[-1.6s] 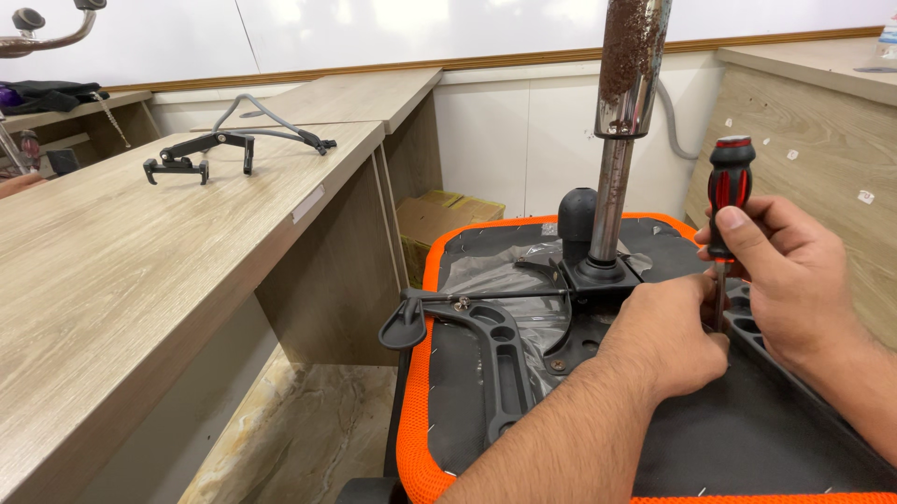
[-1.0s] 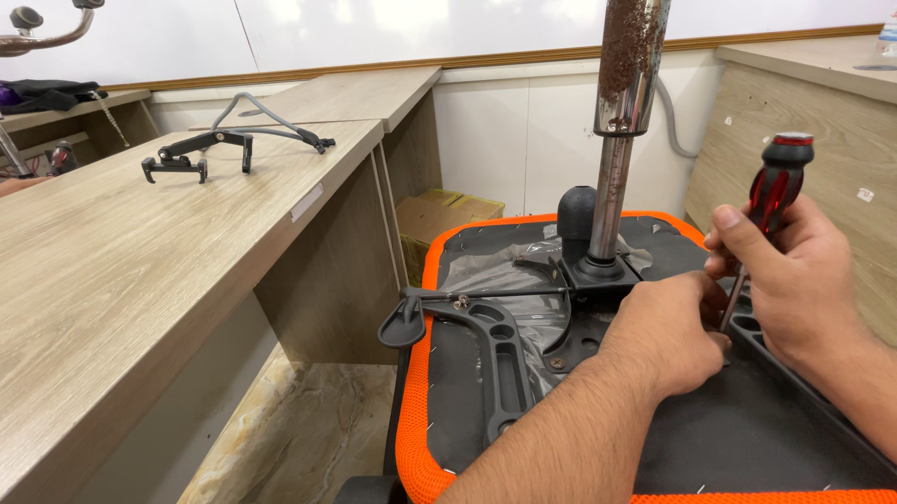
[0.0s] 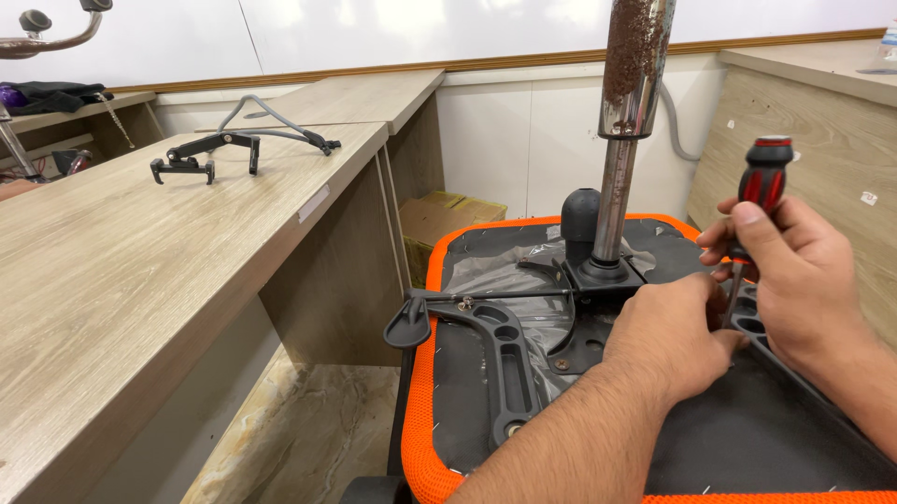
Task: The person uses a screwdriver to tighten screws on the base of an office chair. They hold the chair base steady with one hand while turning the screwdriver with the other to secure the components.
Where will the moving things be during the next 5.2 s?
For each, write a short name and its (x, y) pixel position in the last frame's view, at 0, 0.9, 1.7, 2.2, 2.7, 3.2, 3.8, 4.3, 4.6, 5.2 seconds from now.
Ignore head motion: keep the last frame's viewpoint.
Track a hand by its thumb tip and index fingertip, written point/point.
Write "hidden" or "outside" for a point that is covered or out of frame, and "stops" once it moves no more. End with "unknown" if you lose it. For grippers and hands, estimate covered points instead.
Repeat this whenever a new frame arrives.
red and black screwdriver: (750, 228) (744, 228) (736, 231) (742, 229) (740, 231) (738, 230) (738, 231) (731, 232) (738, 233) (737, 235)
left hand: (740, 349)/(714, 316) (738, 333)/(729, 322) (739, 325)/(729, 311) (740, 316)/(728, 311) (736, 327)/(732, 307) (735, 333)/(722, 308) (730, 354)/(718, 316) (736, 332)/(724, 325) (737, 332)/(725, 318) (728, 353)/(726, 319)
right hand: (744, 209)/(727, 210) (725, 217)/(731, 215) (749, 212)/(719, 218) (756, 209)/(715, 220) (738, 211)/(722, 222) (730, 215)/(728, 218) (744, 209)/(719, 218) (743, 212)/(720, 222) (743, 211)/(722, 222) (734, 215)/(725, 215)

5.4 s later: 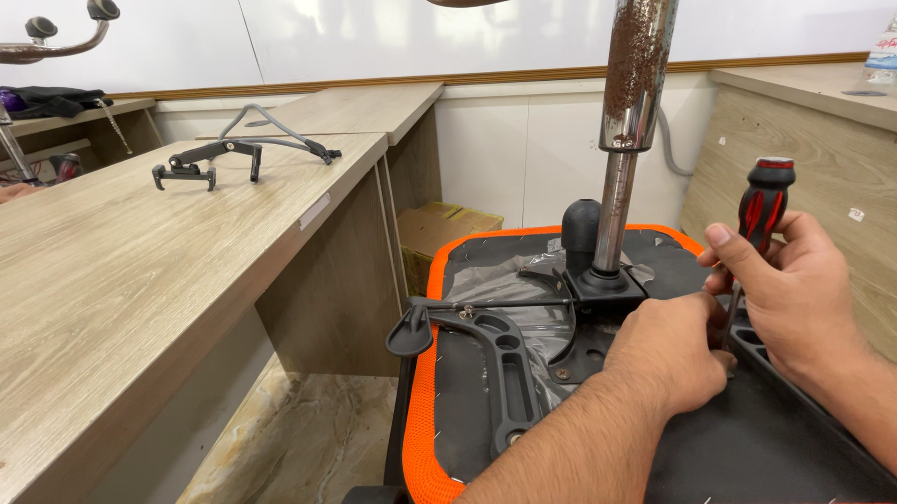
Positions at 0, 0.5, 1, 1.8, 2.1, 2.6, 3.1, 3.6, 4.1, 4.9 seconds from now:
red and black screwdriver: (748, 248) (741, 249) (724, 249) (723, 248) (728, 248) (743, 250) (734, 251) (744, 252) (733, 250) (741, 247)
left hand: (725, 371)/(716, 336) (721, 371)/(714, 327) (726, 373)/(712, 334) (724, 363)/(714, 338) (721, 367)/(710, 344) (723, 360)/(720, 340) (723, 367)/(713, 343) (723, 364)/(721, 345) (724, 349)/(725, 329) (733, 337)/(723, 327)
right hand: (724, 233)/(739, 228) (726, 232)/(725, 232) (722, 235)/(715, 231) (721, 237)/(715, 237) (741, 236)/(720, 232) (735, 233)/(710, 237) (720, 232)/(715, 240) (751, 225)/(716, 233) (737, 223)/(718, 231) (727, 226)/(729, 224)

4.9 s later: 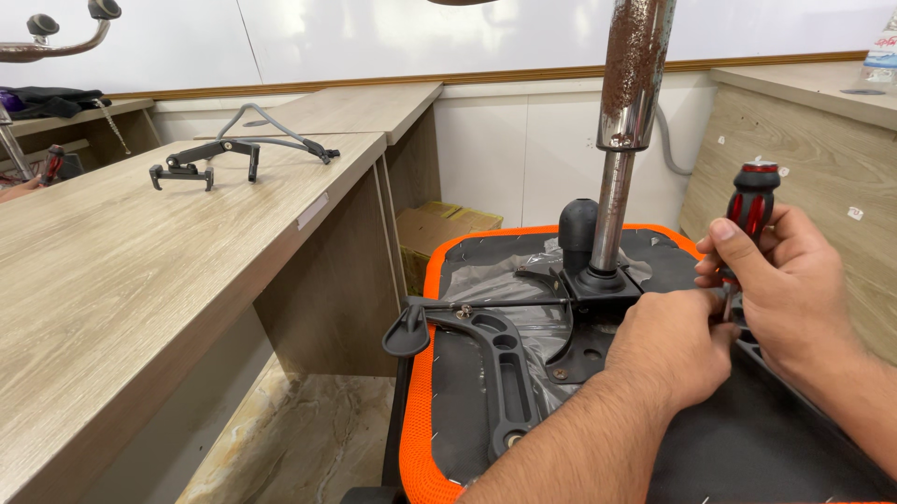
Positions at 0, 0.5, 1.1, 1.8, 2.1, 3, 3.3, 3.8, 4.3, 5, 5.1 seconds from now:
red and black screwdriver: (740, 246) (728, 250) (731, 249) (716, 250) stops
right hand: (726, 225)/(728, 224) (741, 222)/(714, 222) (726, 222)/(721, 231) (715, 228)/(707, 231) (729, 225)/(697, 233) (711, 232)/(702, 235) stops

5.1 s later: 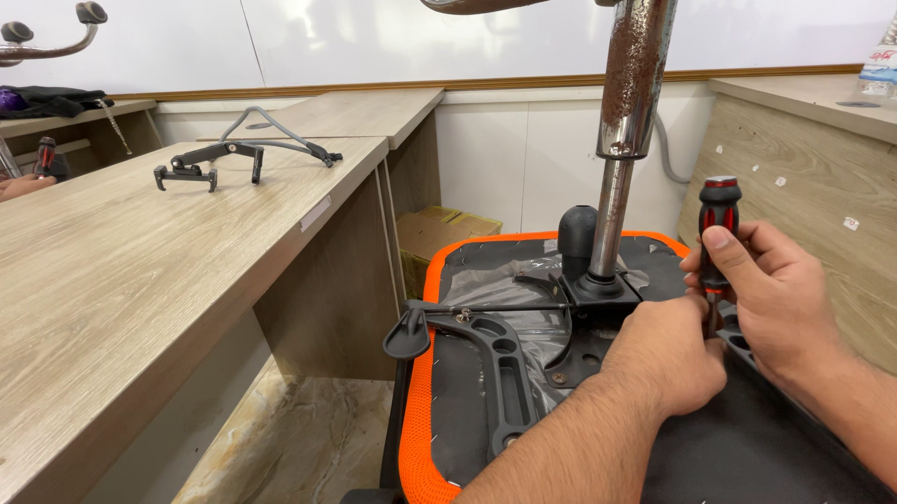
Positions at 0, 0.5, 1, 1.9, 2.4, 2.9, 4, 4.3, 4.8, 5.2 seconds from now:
left hand: (717, 352)/(704, 336) (715, 353)/(704, 338) (716, 353)/(707, 334) (716, 367)/(704, 340) (707, 375)/(701, 344) (710, 379)/(701, 337) (713, 375)/(704, 338) (714, 378)/(702, 335) (714, 376)/(701, 337) (720, 371)/(701, 340)
right hand: (720, 232)/(702, 244) (721, 234)/(695, 243) (707, 237)/(704, 237) (726, 235)/(694, 241) (735, 231)/(697, 239) (718, 234)/(699, 242) (736, 229)/(699, 237) (705, 239)/(706, 245) (704, 245)/(699, 245) (702, 248)/(691, 248)

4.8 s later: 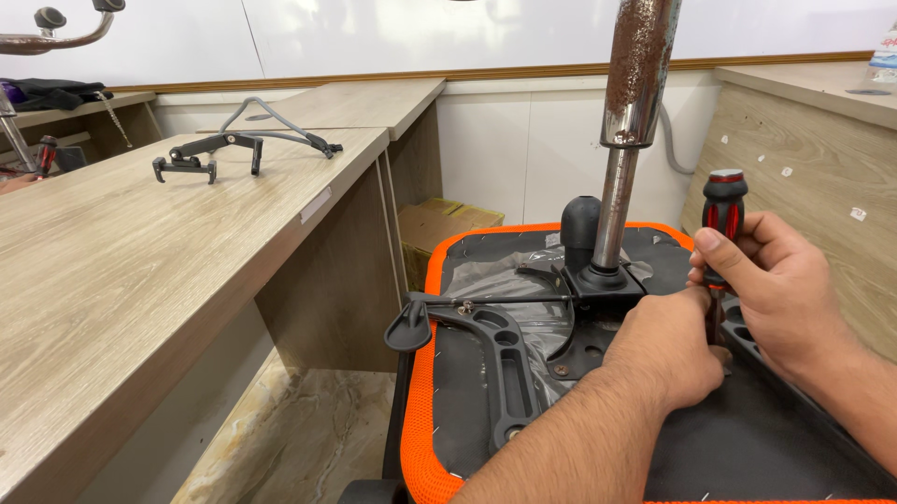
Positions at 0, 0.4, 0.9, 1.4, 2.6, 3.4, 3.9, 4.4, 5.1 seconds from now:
left hand: (720, 369)/(707, 330) (726, 364)/(707, 332) (726, 353)/(712, 328) (725, 355)/(708, 328) (716, 365)/(713, 332) (732, 351)/(709, 316) (725, 349)/(704, 321) (722, 347)/(704, 329) (716, 368)/(705, 329)
right hand: (711, 236)/(705, 236) (709, 239)/(698, 239) (708, 235)/(701, 239) (713, 237)/(691, 244) (704, 236)/(702, 238) (711, 238)/(708, 236) (723, 234)/(692, 233) (712, 234)/(685, 249) (692, 243)/(698, 229)

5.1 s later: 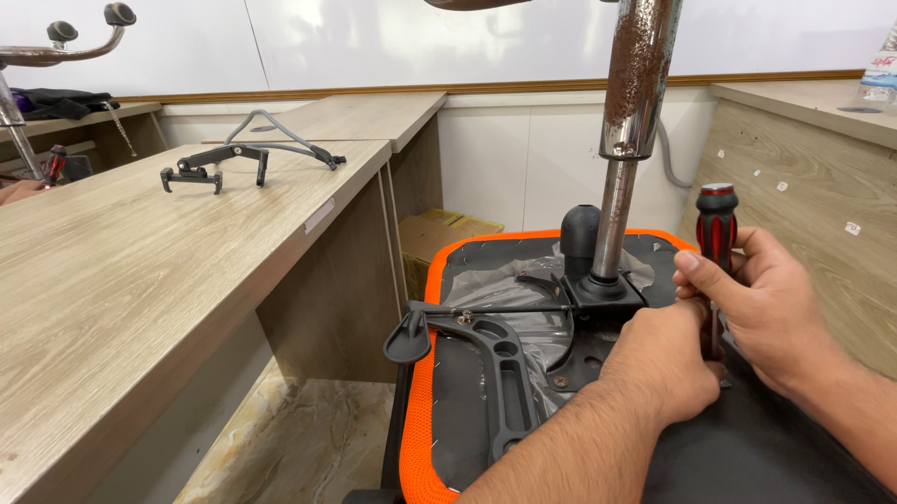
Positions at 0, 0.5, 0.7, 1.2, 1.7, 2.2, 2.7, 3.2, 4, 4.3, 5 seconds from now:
left hand: (716, 380)/(705, 341) (716, 388)/(706, 342) (716, 387)/(707, 349) (735, 348)/(716, 341) (729, 356)/(714, 344) (731, 358)/(716, 342) (717, 362)/(714, 348) (708, 327)/(692, 322) (725, 364)/(706, 347) stops
right hand: (692, 257)/(698, 243) (712, 248)/(702, 255) (709, 250)/(699, 256) (705, 252)/(702, 257) (733, 244)/(704, 246) (715, 248)/(707, 237) (708, 253)/(697, 247) (727, 246)/(696, 253) (723, 245)/(694, 250) (705, 251)/(694, 243) (727, 245)/(690, 243)

